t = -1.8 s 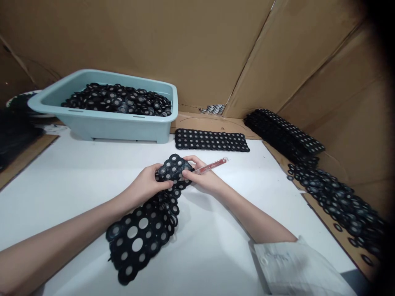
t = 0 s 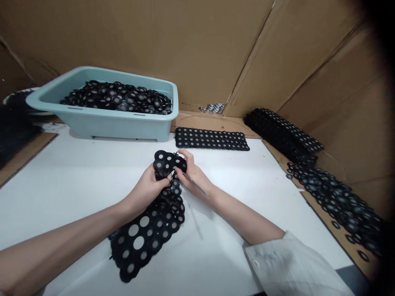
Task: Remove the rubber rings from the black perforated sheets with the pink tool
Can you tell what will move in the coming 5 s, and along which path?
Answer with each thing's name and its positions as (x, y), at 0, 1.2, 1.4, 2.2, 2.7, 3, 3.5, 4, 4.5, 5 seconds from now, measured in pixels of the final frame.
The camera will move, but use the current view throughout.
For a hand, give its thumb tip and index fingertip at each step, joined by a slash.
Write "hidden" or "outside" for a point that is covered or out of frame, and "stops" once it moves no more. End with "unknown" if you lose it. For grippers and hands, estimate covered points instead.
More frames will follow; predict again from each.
pink pen-like tool: (193, 183) (210, 164) (209, 162) (205, 167) (211, 158) (208, 167) (207, 170) (196, 182) (210, 167) (202, 182)
left hand: (173, 175)/(174, 164) (175, 176)/(178, 170) (174, 177)/(177, 172) (178, 179)/(179, 176) (166, 167)/(174, 171) (173, 172)/(179, 172) (171, 174)/(171, 177) (172, 176)/(173, 180) (178, 181)/(177, 175) (177, 177)/(180, 175)
right hand: (177, 172)/(177, 153) (180, 166)/(179, 158) (180, 166)/(179, 160) (181, 169)/(183, 157) (187, 158)/(196, 164) (182, 161)/(190, 168) (180, 163)/(189, 172) (175, 169)/(184, 176) (184, 166)/(190, 174) (180, 172)/(175, 160)

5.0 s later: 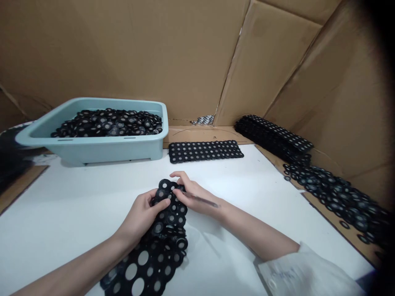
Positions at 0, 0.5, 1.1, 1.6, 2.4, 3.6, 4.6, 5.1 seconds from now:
pink pen-like tool: (199, 199) (206, 180) (206, 182) (205, 181) (205, 177) (202, 193) (197, 202) (206, 192)
left hand: (172, 197)/(176, 194) (167, 197)/(167, 195) (172, 196)/(173, 193) (173, 196)/(175, 190) (174, 202)/(174, 192) (171, 198)/(171, 196) (170, 197)/(173, 189) (164, 192)/(162, 184)
right hand: (176, 192)/(169, 179) (179, 185)/(173, 180) (177, 184)/(173, 180) (177, 184)/(173, 181) (178, 182)/(176, 178) (173, 192)/(173, 184) (173, 192)/(179, 191) (181, 181)/(188, 181)

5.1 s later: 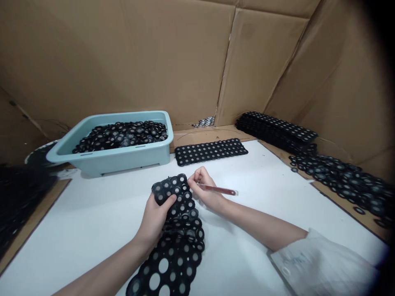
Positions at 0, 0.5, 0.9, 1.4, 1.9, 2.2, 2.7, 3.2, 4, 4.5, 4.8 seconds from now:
pink pen-like tool: (214, 188) (221, 182) (215, 190) (214, 193) (212, 191) (208, 199) (210, 188) (213, 186) (205, 193) (212, 182) (213, 188)
left hand: (176, 191)/(173, 185) (174, 192)/(178, 193) (186, 200)/(187, 195) (176, 193)/(178, 197) (177, 193)/(178, 199) (177, 193)/(179, 191) (177, 191)/(178, 197) (178, 192)/(179, 189) (181, 193)/(181, 198) (177, 192)/(177, 188) (181, 194)/(182, 192)
right hand: (190, 181)/(196, 180) (199, 171)/(205, 180) (190, 183)/(192, 197) (187, 184)/(191, 196) (186, 185)/(192, 196) (185, 189)/(190, 196) (186, 185)/(190, 192) (189, 181)/(192, 192) (185, 185)/(189, 182) (188, 179)/(194, 178) (188, 184)/(191, 179)

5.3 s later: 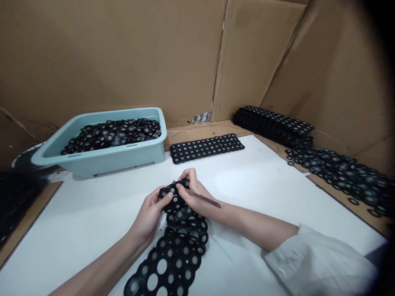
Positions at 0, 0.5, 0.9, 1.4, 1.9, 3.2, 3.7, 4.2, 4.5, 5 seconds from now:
pink pen-like tool: (202, 198) (207, 187) (201, 205) (209, 179) (208, 184) (210, 178) (209, 181) (207, 187) stops
left hand: (174, 192)/(177, 190) (173, 191)/(176, 189) (175, 190)/(177, 189) (170, 190)/(170, 199) (174, 191)/(174, 188) (169, 191)/(170, 182) (168, 193)/(167, 192) (172, 193)/(170, 190) (170, 192)/(168, 197) (170, 191)/(168, 195)
right hand: (180, 185)/(183, 179) (181, 183)/(184, 176) (179, 189)/(179, 179) (185, 176)/(185, 175) (183, 182)/(182, 178) (185, 175)/(186, 177) (183, 178)/(184, 181) (179, 183)/(182, 185) (178, 183)/(180, 188) (177, 185)/(180, 190)

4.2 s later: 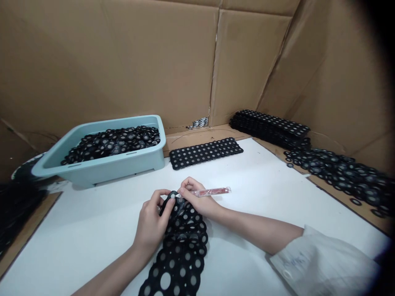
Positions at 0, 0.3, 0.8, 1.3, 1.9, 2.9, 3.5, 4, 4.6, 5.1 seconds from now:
black perforated rubber sheet: (180, 245) (180, 245) (180, 246) (181, 246) (182, 248) (181, 250) (175, 271) (181, 267) (184, 277) (182, 273)
pink pen-like tool: (208, 192) (207, 192) (206, 194) (208, 196) (200, 205) (199, 170) (200, 179) stops
left hand: (173, 200)/(171, 196) (171, 198)/(169, 203) (171, 198)/(169, 201) (173, 197)/(172, 199) (175, 201)/(177, 206) (161, 194)/(163, 193) (164, 182)/(165, 187) (160, 197)/(156, 207) (134, 208)/(140, 223) (161, 234)/(167, 234)
right hand: (180, 189)/(182, 191) (179, 189)/(181, 194) (178, 191)/(181, 196) (180, 192)/(182, 195) (179, 194)/(181, 194) (200, 173)/(209, 173) (153, 227)/(161, 213) (177, 224)/(173, 221) (182, 232)/(179, 238) (178, 236)/(178, 235)

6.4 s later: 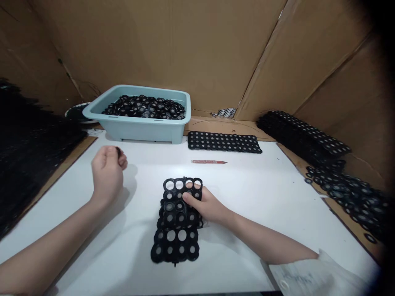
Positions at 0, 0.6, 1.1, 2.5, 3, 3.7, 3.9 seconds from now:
left hand: (119, 153)/(129, 164) (185, 192)/(182, 197) (171, 179)/(177, 176) (182, 173)/(187, 175) (191, 178)/(191, 180) (185, 173)/(189, 178) (185, 173)/(189, 176)
right hand: (184, 193)/(183, 195) (184, 192)/(185, 196) (189, 181)/(190, 180) (190, 182)/(189, 182) (192, 179)/(195, 175) (191, 182)/(200, 174) (190, 183)/(194, 173)

